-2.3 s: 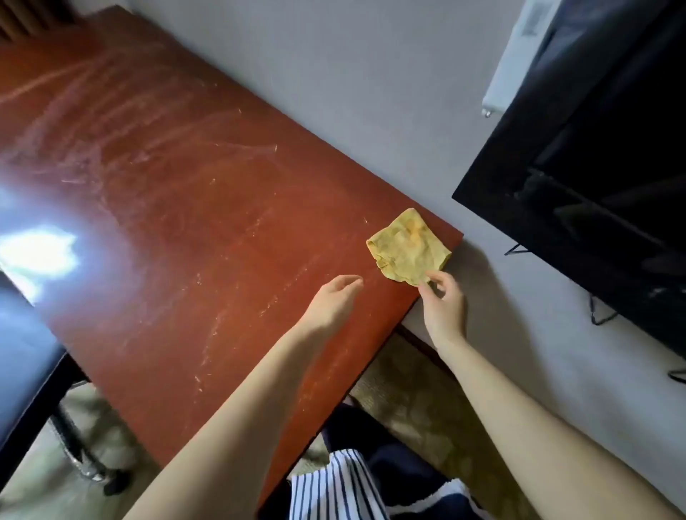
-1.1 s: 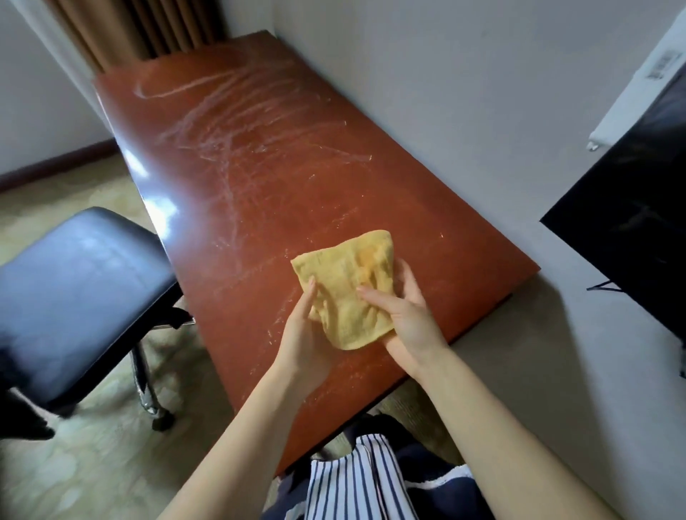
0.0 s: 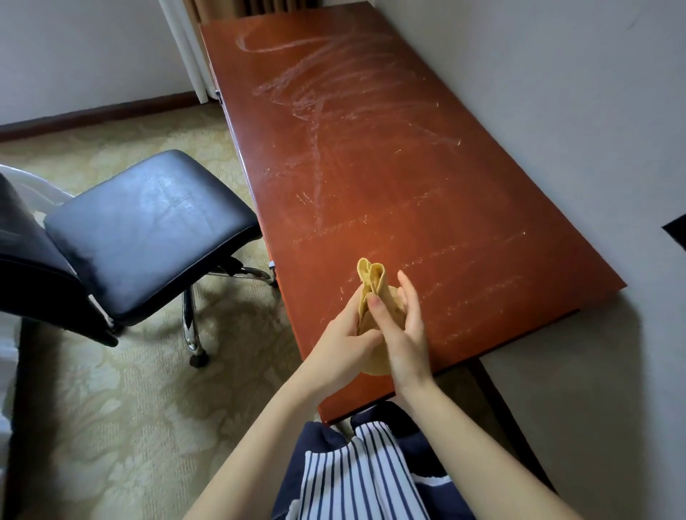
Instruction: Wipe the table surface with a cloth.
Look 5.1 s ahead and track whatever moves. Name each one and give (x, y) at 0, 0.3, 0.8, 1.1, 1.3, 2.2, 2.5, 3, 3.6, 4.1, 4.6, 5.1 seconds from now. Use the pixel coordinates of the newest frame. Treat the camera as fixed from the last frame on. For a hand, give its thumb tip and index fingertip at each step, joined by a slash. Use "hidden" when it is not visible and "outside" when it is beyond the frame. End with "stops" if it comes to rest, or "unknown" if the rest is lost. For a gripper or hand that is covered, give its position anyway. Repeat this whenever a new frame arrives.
yellow cloth: (375, 306) (421, 309) (482, 316) (495, 283) (468, 292) (429, 294) (371, 296) (400, 362) (338, 304) (409, 370) (518, 307) (510, 262)
left hand: (390, 325)/(393, 272) (437, 340)/(430, 284) (473, 356)/(452, 311) (392, 372)/(354, 327) (375, 392)/(309, 352) (346, 401)/(300, 363) (345, 406)/(301, 362) (340, 412)/(302, 361) (314, 405)/(280, 383) (357, 351)/(314, 312) (397, 356)/(374, 294) (436, 334)/(388, 272)
right hand: (368, 298)/(389, 266) (416, 297)/(402, 283) (477, 301)/(459, 308) (482, 293)/(482, 265) (444, 306)/(443, 279) (425, 308)/(407, 290) (352, 311)/(338, 287) (411, 379)/(381, 381) (318, 325)/(302, 300) (408, 399)/(381, 380) (510, 321)/(502, 294) (483, 264)/(488, 240)

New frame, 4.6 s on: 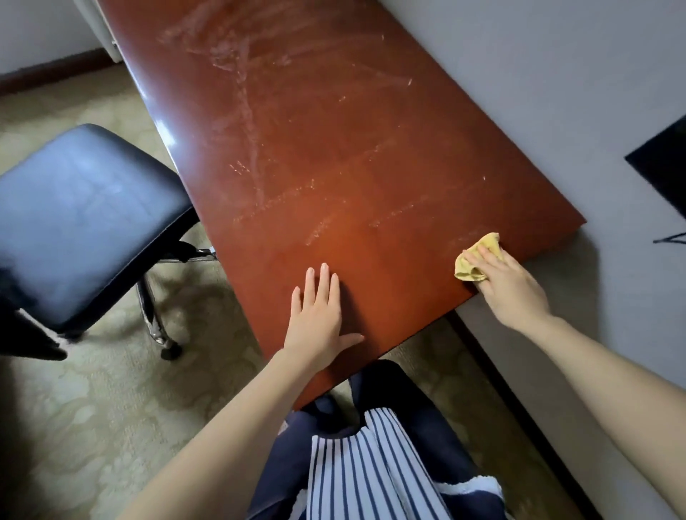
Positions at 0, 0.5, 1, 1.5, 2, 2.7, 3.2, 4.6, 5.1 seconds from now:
yellow cloth: (482, 261) (471, 214) (471, 266) (535, 196) (452, 217) (551, 196) (427, 193) (368, 219) (294, 336)
left hand: (363, 330)/(331, 268) (402, 301)/(344, 241) (405, 309)/(346, 247) (404, 308)/(346, 245) (403, 307)/(345, 245) (406, 308)/(348, 244) (406, 307)/(349, 243) (344, 332)/(310, 285) (223, 378)/(201, 319)
right hand: (476, 276)/(466, 248) (445, 218)/(449, 191) (474, 286)/(451, 263) (516, 196)/(519, 176) (438, 233)/(428, 205) (534, 199)/(533, 177) (408, 203)/(398, 178) (353, 232)/(341, 206) (284, 358)/(260, 325)

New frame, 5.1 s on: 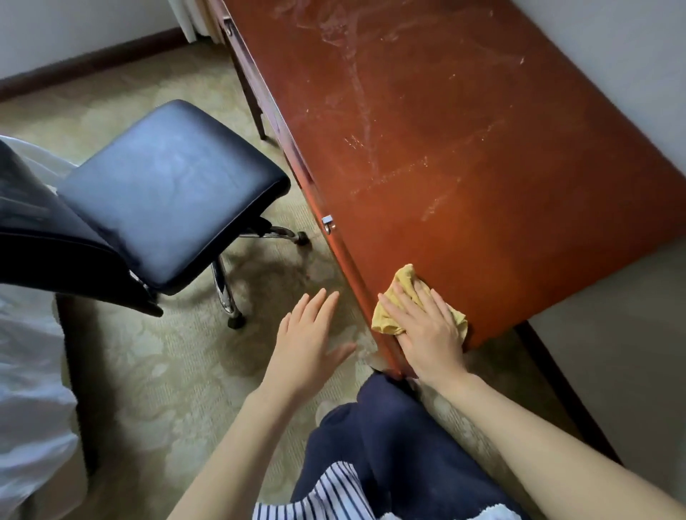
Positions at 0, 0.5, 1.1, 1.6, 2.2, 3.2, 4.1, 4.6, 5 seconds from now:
yellow cloth: (414, 307) (412, 240) (364, 153) (337, 202) (459, 314) (417, 207) (487, 146) (419, 172) (477, 179)
left hand: (355, 338)/(333, 283) (343, 275)/(337, 226) (304, 181)/(308, 144) (306, 184)/(331, 152) (367, 227)/(388, 167) (374, 198)/(388, 130) (380, 200)/(382, 124) (379, 201)/(388, 126) (429, 189)/(451, 134)
right hand: (400, 327)/(382, 294) (411, 258)/(383, 231) (342, 155)/(350, 129) (324, 209)/(330, 176) (434, 322)/(462, 299) (400, 220)/(395, 186) (467, 141)/(482, 119) (403, 177)/(397, 148) unknown

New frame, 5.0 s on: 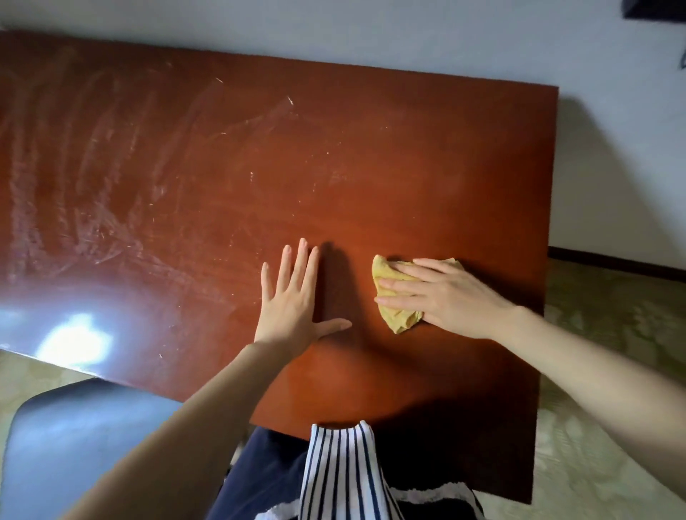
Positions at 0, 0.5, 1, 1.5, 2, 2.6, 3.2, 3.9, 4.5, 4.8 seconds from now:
yellow cloth: (373, 252) (429, 194) (369, 171) (435, 219) (437, 113) (347, 164) (420, 121) (307, 129) (432, 181) (487, 118)
left hand: (351, 320)/(313, 247) (344, 243)/(332, 214) (336, 241)/(331, 217) stops

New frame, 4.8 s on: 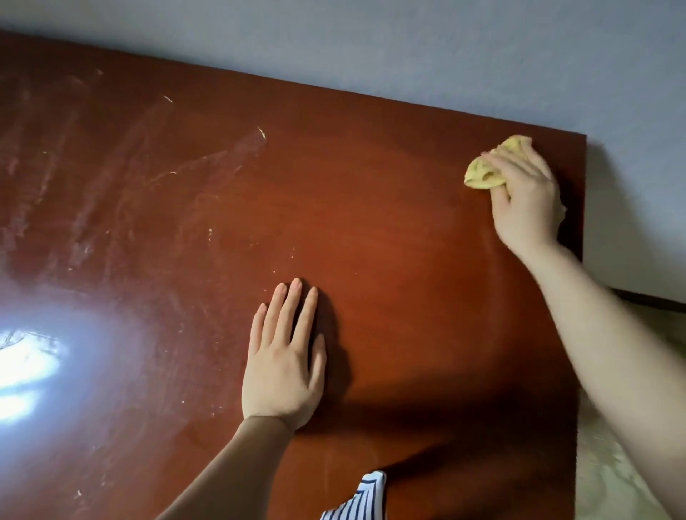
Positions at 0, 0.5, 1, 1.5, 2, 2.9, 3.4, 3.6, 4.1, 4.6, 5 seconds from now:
yellow cloth: (508, 172) (369, 137) (409, 267) (539, 151) (492, 200) (380, 226) (356, 221) (376, 292) (348, 391) (289, 216) (255, 304)
left hand: (320, 332)/(312, 287) (319, 333)/(312, 288) (318, 331)/(310, 287) (319, 333)/(310, 288) (321, 333)/(312, 288) (321, 331)/(312, 287) (328, 333)/(311, 284) (337, 343)/(316, 286) (275, 357)/(264, 302) (231, 407)/(190, 347) (253, 467)/(173, 377)
right hand: (503, 182)/(489, 156) (345, 148)/(333, 126) (405, 287)/(375, 263) (542, 168)/(522, 141) (477, 213)/(463, 180) (388, 236)/(352, 217) (353, 236)/(325, 206) (370, 310)/(342, 277) (351, 404)/(302, 400) (291, 225)/(259, 202) (246, 319)/(209, 297)

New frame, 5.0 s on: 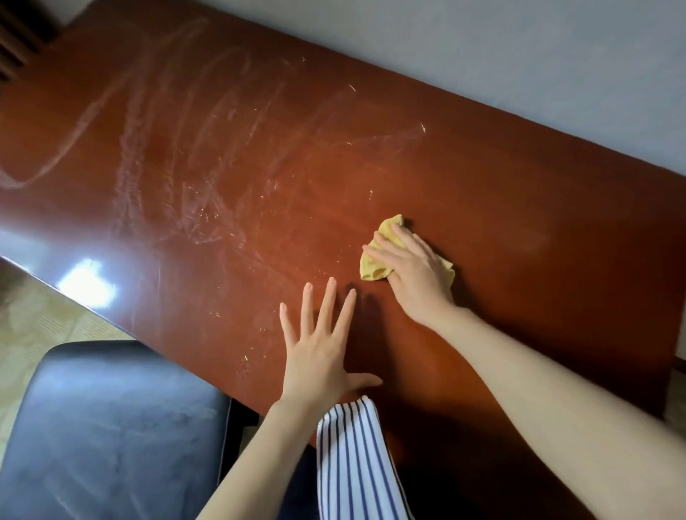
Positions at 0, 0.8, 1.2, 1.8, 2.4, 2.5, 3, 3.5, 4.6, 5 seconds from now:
yellow cloth: (399, 254) (442, 233) (397, 187) (408, 336) (449, 238) (436, 220) (367, 294) (393, 437) (191, 346) (251, 362)
left hand: (382, 374)/(350, 285) (380, 381)/(351, 286) (377, 385)/(346, 285) (383, 383)/(346, 288) (380, 382)/(357, 287) (376, 379)/(349, 294) (342, 402)/(300, 329) (304, 445)/(236, 392) (152, 416)/(102, 385) (203, 398)/(131, 366)
right hand: (387, 265)/(365, 241) (454, 245)/(419, 228) (386, 190)/(373, 166) (399, 356)/(376, 338) (458, 253)/(427, 231) (439, 230)/(415, 203) (355, 305)/(335, 271) (397, 448)/(352, 438) (195, 351)/(153, 343) (262, 365)/(214, 372)

